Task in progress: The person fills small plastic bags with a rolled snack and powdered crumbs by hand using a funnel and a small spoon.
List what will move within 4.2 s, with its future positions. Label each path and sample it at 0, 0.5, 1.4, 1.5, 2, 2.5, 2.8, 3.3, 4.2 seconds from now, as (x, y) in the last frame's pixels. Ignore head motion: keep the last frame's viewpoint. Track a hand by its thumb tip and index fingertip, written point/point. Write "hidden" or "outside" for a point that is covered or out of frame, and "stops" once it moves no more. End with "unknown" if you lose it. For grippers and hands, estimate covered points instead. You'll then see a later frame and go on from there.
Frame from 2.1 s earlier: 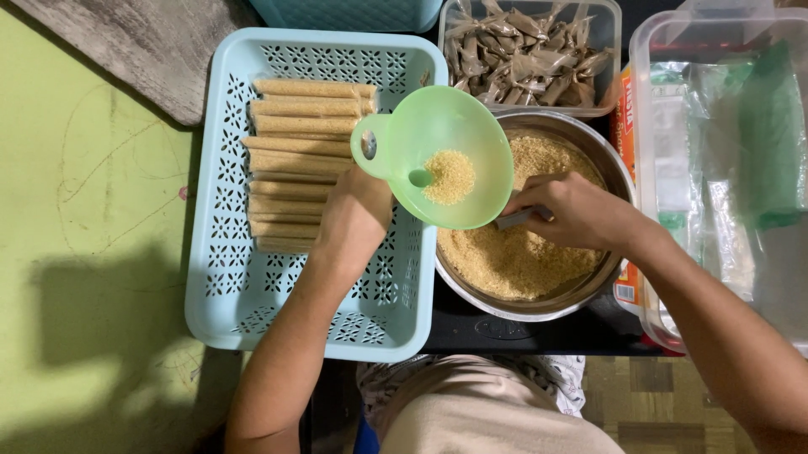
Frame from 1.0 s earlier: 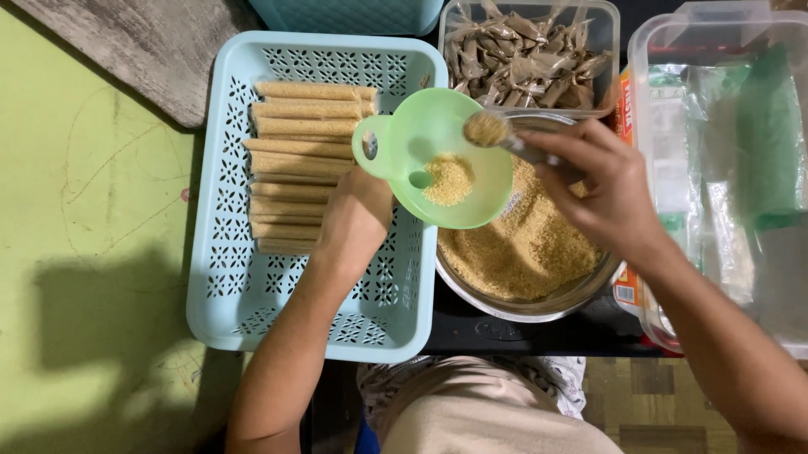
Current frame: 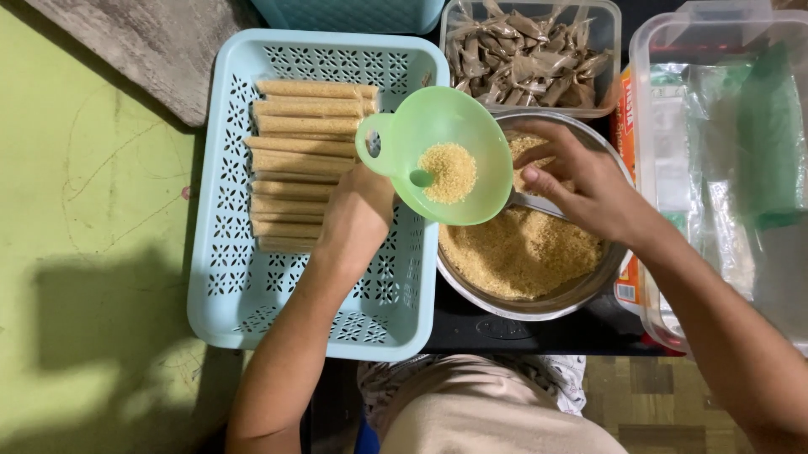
green plastic funnel: (447, 156) (481, 103) (446, 99) (463, 84) (497, 61) (436, 60) (381, 56) (375, 62) (498, 136)
slim plastic bag of crumbs: hidden hidden hidden hidden hidden (435, 174) (413, 162) (408, 172) hidden
left hand: (379, 186)/(395, 200) (423, 179)/(424, 165) (429, 181)/(439, 168) (443, 172)/(440, 154) (442, 168)/(446, 148) (439, 167)/(445, 154) (416, 150)/(420, 136) (407, 143)/(406, 113) (445, 177)/(452, 178)
right hand: (525, 176)/(516, 129) (537, 186)/(532, 142) (513, 167)/(515, 108) (536, 144)/(541, 86) (584, 86)/(586, 35) (592, 66)/(633, 12) (444, 211)/(418, 180) (443, 227)/(412, 196) (458, 210)/(449, 195)

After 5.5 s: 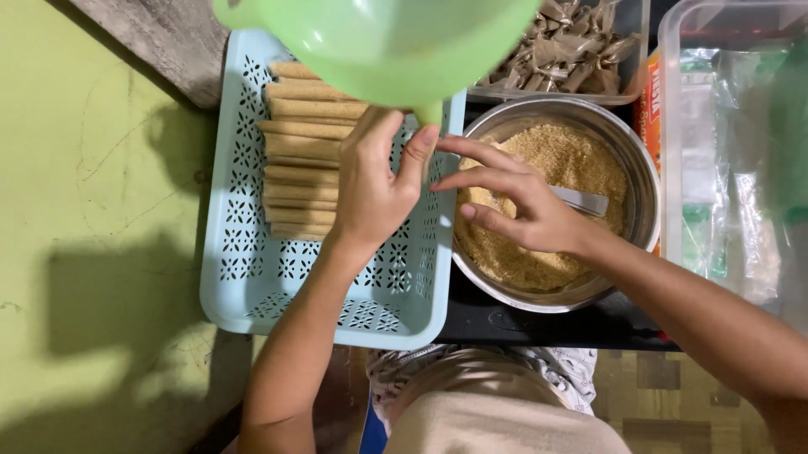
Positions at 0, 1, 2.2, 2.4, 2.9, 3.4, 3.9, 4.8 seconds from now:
green plastic funnel: (398, 44) (440, 58) (518, 86) (515, 71) (386, 39) (443, 47) (455, 47) (615, 84)
slim plastic bag of crumbs: (425, 170) hidden hidden hidden (419, 167) (425, 187) (429, 184) (433, 183)
left hand: (427, 128)/(427, 100) (439, 136)/(442, 106) (456, 164)/(465, 148) (463, 159)/(476, 129) (418, 126)/(429, 105) (441, 134)/(447, 112) (437, 134)/(448, 116) (476, 171)/(482, 155)
right hand: (464, 207)/(439, 187) (467, 217)/(439, 199) (502, 195)/(490, 171) (489, 185)/(472, 149) (468, 207)/(438, 179) (472, 210)/(444, 190) (484, 175)/(469, 130) (636, 108)/(691, 46)

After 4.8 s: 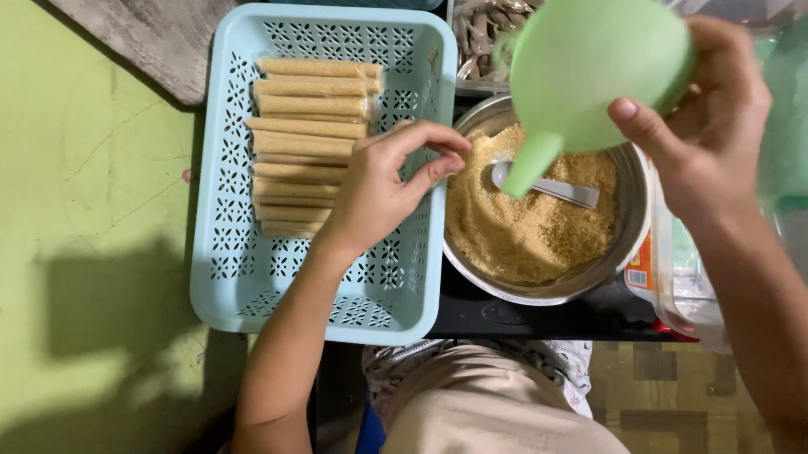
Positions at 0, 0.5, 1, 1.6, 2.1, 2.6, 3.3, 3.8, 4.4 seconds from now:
green plastic funnel: (593, 76) (543, 171) (516, 167) stops
slim plastic bag of crumbs: (416, 180) (418, 179) (422, 142) (439, 112) (429, 133) (412, 134) (402, 161) (407, 159) (411, 154)
left hand: (460, 167)/(465, 151) (441, 145)/(436, 140) (447, 158)/(412, 58) (415, 166)/(422, 157) (435, 183)/(433, 133) (443, 177)/(433, 115) (370, 151)/(399, 87) (362, 153)/(394, 87) (363, 148)/(396, 95)
right hand: (617, 100)/(669, 36) (540, 139)/(552, 130) (451, 168)/(425, 143) (501, 119)/(458, 52) (512, 133)/(464, 65) (453, 165)/(418, 106) (441, 164)/(409, 153) (445, 166)/(405, 130) (448, 165)/(412, 146)

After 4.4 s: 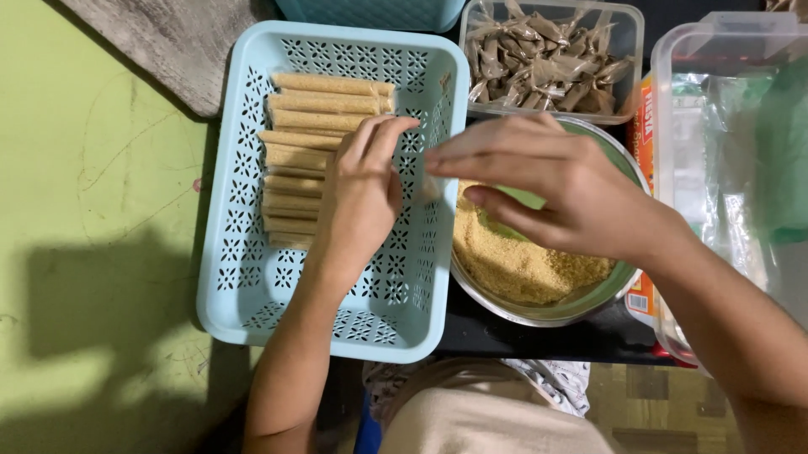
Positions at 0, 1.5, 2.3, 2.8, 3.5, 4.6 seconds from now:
slim plastic bag of crumbs: (432, 184) (424, 212) (419, 196) (428, 189) (417, 190) (470, 163)
left hand: (378, 169)/(415, 122) (383, 178)/(411, 128) (381, 176)/(413, 128) (387, 181)/(413, 130) (383, 181)/(409, 131) (454, 196)/(457, 158)
right hand: (467, 196)/(434, 177) (455, 220)/(436, 209) (460, 216)/(427, 195) (465, 184)/(439, 171) (449, 214)/(422, 186) (534, 127)/(504, 102)

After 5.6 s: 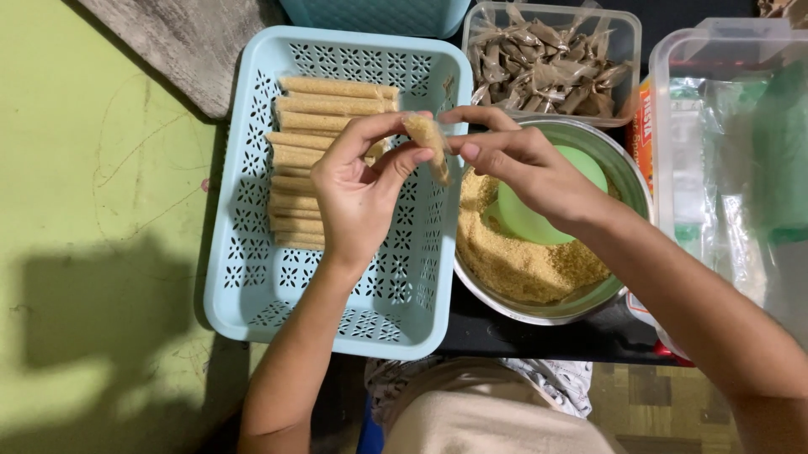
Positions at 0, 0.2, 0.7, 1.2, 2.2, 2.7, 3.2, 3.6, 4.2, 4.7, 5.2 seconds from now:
slim plastic bag of crumbs: (429, 145) (424, 142) (410, 140) (423, 92) (315, 106) (333, 106) stops
empty clear plastic sleeve: hidden hidden hidden hidden hidden hidden hidden (727, 182) (726, 137) (501, 133) (616, 87)
left hand: (427, 150)/(413, 121) (417, 145)/(397, 118) (401, 134)/(379, 107) (418, 174)/(415, 142) (421, 214)/(430, 208) (477, 195)/(472, 187) (504, 207)/(512, 178) (491, 204)/(494, 184) (490, 209)/(497, 191) (505, 218)/(507, 173) (496, 219)/(502, 211)
right hand: (467, 154)/(439, 163) (463, 152)/(441, 172) (442, 176)/(430, 135) (461, 133)/(447, 118) (348, 130)/(313, 118) (523, 140)/(519, 134) (713, 151)/(728, 137) (773, 161)/(761, 173) (716, 120)/(696, 111) (546, 214)/(515, 140) (630, 163)/(645, 75)

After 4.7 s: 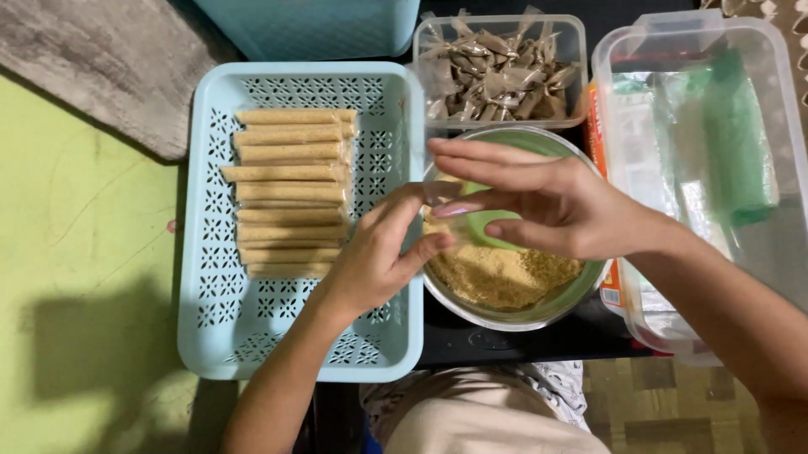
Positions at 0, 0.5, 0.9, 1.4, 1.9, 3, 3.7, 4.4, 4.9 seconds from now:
empty clear plastic sleeve: (432, 158) (530, 105) (713, 124) hidden hidden hidden hidden hidden hidden
clear and green pack of plastic bags: (692, 170) (692, 170) (692, 170) (692, 170) (692, 170) (709, 185) (719, 173) (700, 209) (700, 209)
left hand: (446, 239)/(450, 191) (449, 235)/(454, 227) (459, 258)/(464, 242) (456, 246)/(461, 233) (454, 247)/(461, 232) (455, 252)/(460, 236) (452, 256)/(460, 239) stops
right hand: (487, 230)/(442, 165) (559, 173)/(558, 90) (718, 143)/(707, 81) (722, 218)/(677, 179) (686, 167)/(699, 159) (693, 147)/(697, 146) (743, 103)/(734, 104) (654, 157)/(648, 149) (678, 157)/(654, 140)

